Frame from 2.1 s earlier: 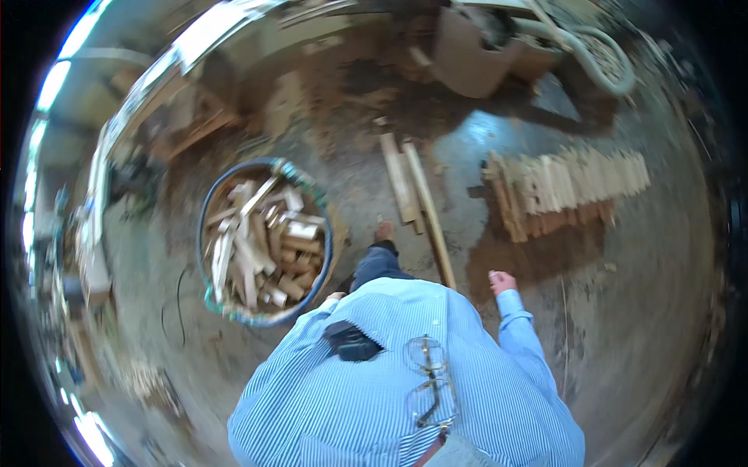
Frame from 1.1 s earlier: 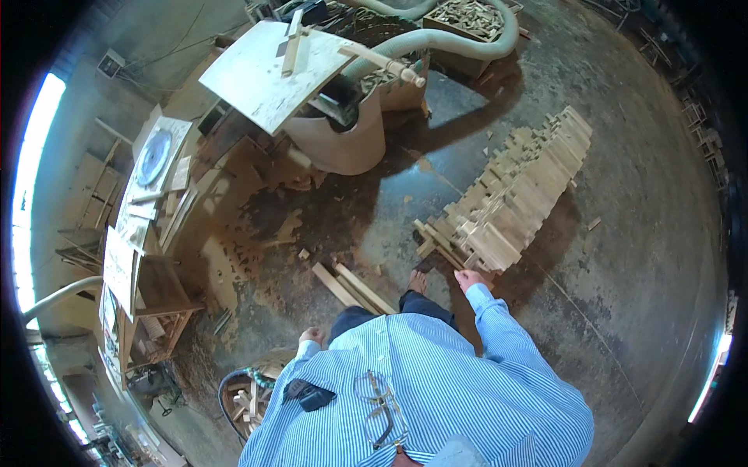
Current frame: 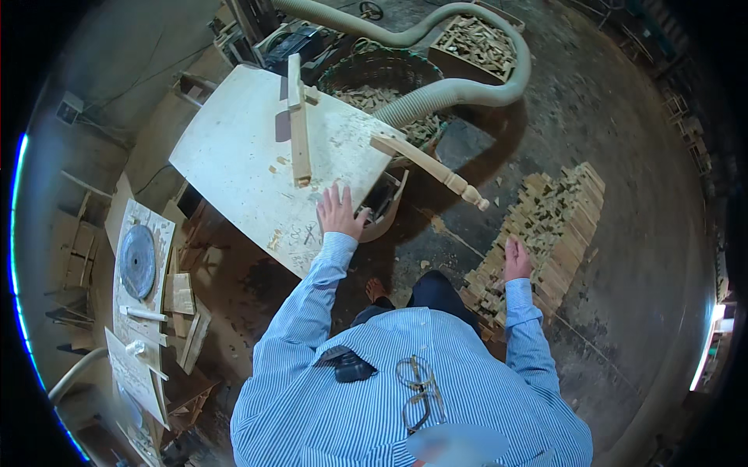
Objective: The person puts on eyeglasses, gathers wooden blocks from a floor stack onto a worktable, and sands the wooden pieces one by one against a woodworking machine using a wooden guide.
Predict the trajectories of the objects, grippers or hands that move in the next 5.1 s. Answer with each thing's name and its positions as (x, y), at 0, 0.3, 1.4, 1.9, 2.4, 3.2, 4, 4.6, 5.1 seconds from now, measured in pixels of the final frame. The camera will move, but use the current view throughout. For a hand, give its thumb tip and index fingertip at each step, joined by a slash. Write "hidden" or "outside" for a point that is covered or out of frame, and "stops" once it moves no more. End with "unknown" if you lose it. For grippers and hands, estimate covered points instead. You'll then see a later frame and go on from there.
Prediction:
gold-rimmed eyeglasses: (420, 395) (420, 395) (420, 395) (420, 395) (420, 395) (420, 395) (441, 357) (321, 245) (348, 223)
right hand: (510, 240)/(511, 236) (476, 183)/(475, 180) (385, 191)/(388, 192) (385, 190)/(388, 190) (385, 189)/(387, 188) (451, 153)/(449, 154) (407, 197)/(400, 179) (384, 162)/(366, 141) (380, 172)/(375, 163)

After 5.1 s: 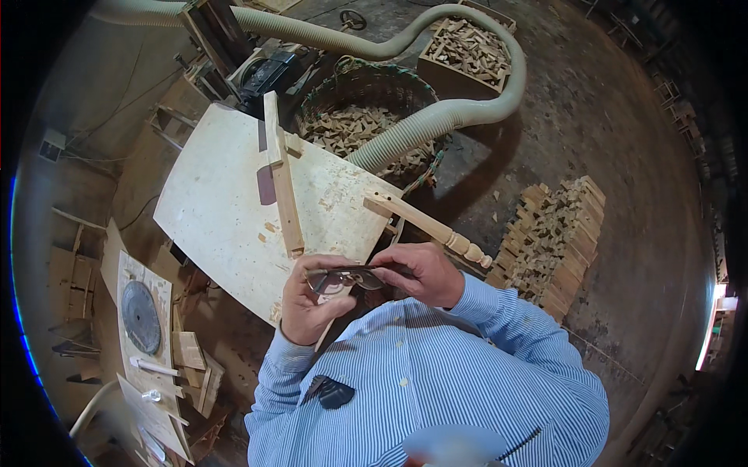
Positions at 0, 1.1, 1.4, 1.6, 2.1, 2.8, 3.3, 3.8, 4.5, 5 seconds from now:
gold-rimmed eyeglasses: (347, 279) (361, 348) (411, 449) hidden hidden hidden hidden hidden hidden hidden
left hand: (346, 290)/(336, 263) outside/(197, 441) outside outside (394, 248)/(395, 217) (449, 242)/(453, 223) (450, 237)/(456, 218) (504, 319)/(520, 308) (512, 360)/(527, 353) (509, 357)/(524, 352)
right hand: (380, 277)/(373, 265) (479, 427)/(431, 377) outside outside (591, 304)/(616, 274) (476, 363)/(464, 367) (470, 392)/(452, 389) (510, 369)/(492, 360) (512, 357)/(503, 344) (510, 360)/(504, 343)

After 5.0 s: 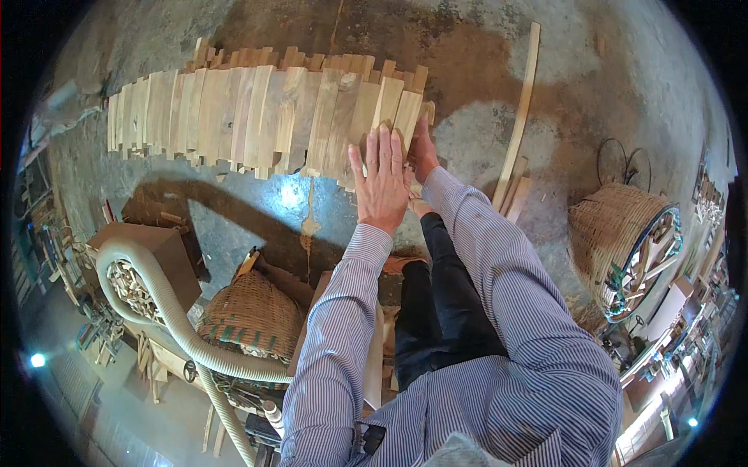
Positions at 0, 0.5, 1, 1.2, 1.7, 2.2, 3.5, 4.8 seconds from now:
bundle of wooden blocks: (396, 117) (403, 120) (397, 119) (397, 118) (395, 123) (397, 124) (397, 128) (413, 128)
left hand: (410, 166)/(392, 131) (417, 167)/(404, 134) (404, 168)/(393, 136) (403, 168)/(392, 136) (403, 173)/(389, 141) (404, 177)/(390, 140) (404, 182)/(390, 145) (418, 183)/(403, 145)
right hand: (425, 114)/(397, 125) (427, 115)/(401, 123) (428, 114)/(397, 129) (426, 114)/(394, 133) (427, 115)/(388, 125) (422, 113)/(392, 117) (432, 119)/(394, 126) (418, 132)/(398, 131)

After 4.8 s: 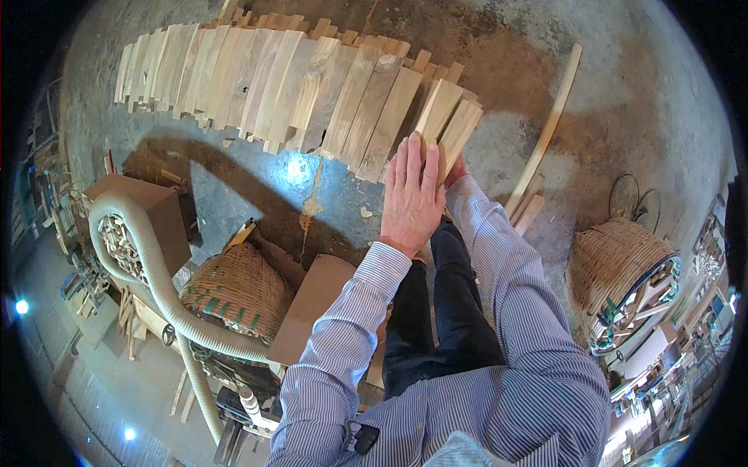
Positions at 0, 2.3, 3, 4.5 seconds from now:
bundle of wooden blocks: (444, 127) (457, 154) (360, 336) (278, 454)
left hand: (439, 187)/(432, 144) (448, 217)/(450, 176) (411, 397)/(386, 397) outside
right hand: (445, 131)/(424, 126) (440, 188)/(442, 173) (367, 333)/(355, 329) (286, 444)/(292, 440)

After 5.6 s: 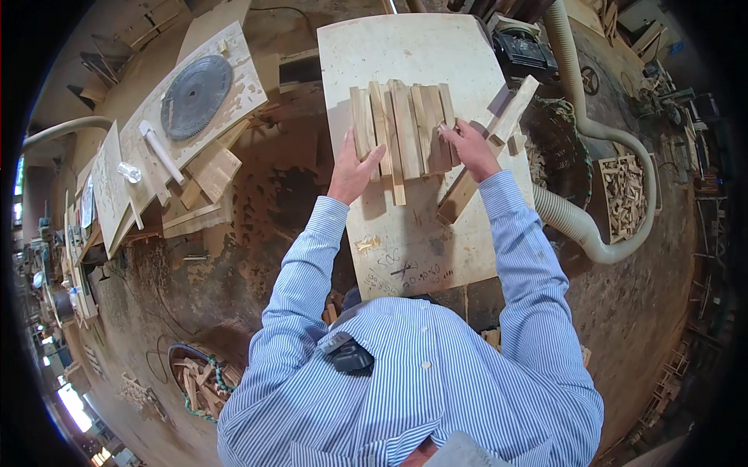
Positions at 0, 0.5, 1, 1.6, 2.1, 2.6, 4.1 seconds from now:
bundle of wooden blocks: (403, 128) (388, 108) stops
flat wooden block: (446, 124) (425, 95) (429, 100) (446, 150) (465, 146) (483, 105) (486, 97)
white sliding tabletop with wooden guide and handle: (423, 158) (423, 158) (423, 158) (423, 158) (423, 158) (435, 163) (437, 148)
left hand: (383, 150)/(351, 128) (373, 121)/(349, 106) (363, 130)/(348, 112) (384, 154)/(378, 138) (460, 169)/(453, 151) (479, 103)/(471, 97) (479, 105)/(473, 93)
right hand: (442, 124)/(444, 129) (421, 103)/(436, 98) (392, 149)/(419, 125) (451, 187)/(450, 173) (527, 270)/(536, 269) (521, 277)/(522, 287) (515, 270)/(516, 277)

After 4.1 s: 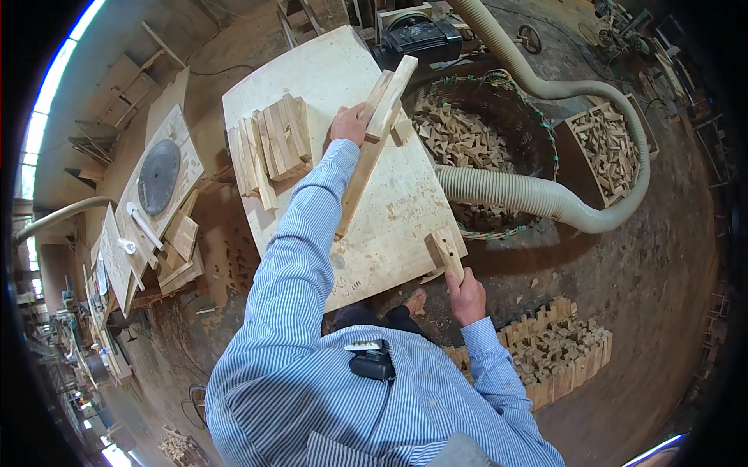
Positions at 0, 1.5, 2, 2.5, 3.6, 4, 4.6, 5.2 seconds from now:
flat wooden block: (373, 103) (363, 77) (361, 77) (357, 67) (358, 83) (365, 102) (371, 88) (361, 66)
white sliding tabletop with wooden guide and handle: (345, 169) (334, 146) (334, 141) (331, 130) (336, 154) (339, 164) (337, 160) (330, 137)
left hand: (368, 113)/(363, 104) (361, 89)/(356, 80) (360, 86)/(355, 77) (356, 74)/(351, 67) (360, 96)/(353, 87) (357, 112)/(349, 107) (366, 98)/(359, 96) (355, 76)/(350, 74)
right hand: (450, 271)/(460, 279) (439, 230)/(449, 238) (437, 228)/(450, 238) (432, 209)/(445, 222) (445, 244)/(456, 253) (447, 261)/(458, 271) (444, 258)/(455, 265) (432, 220)/(444, 229)

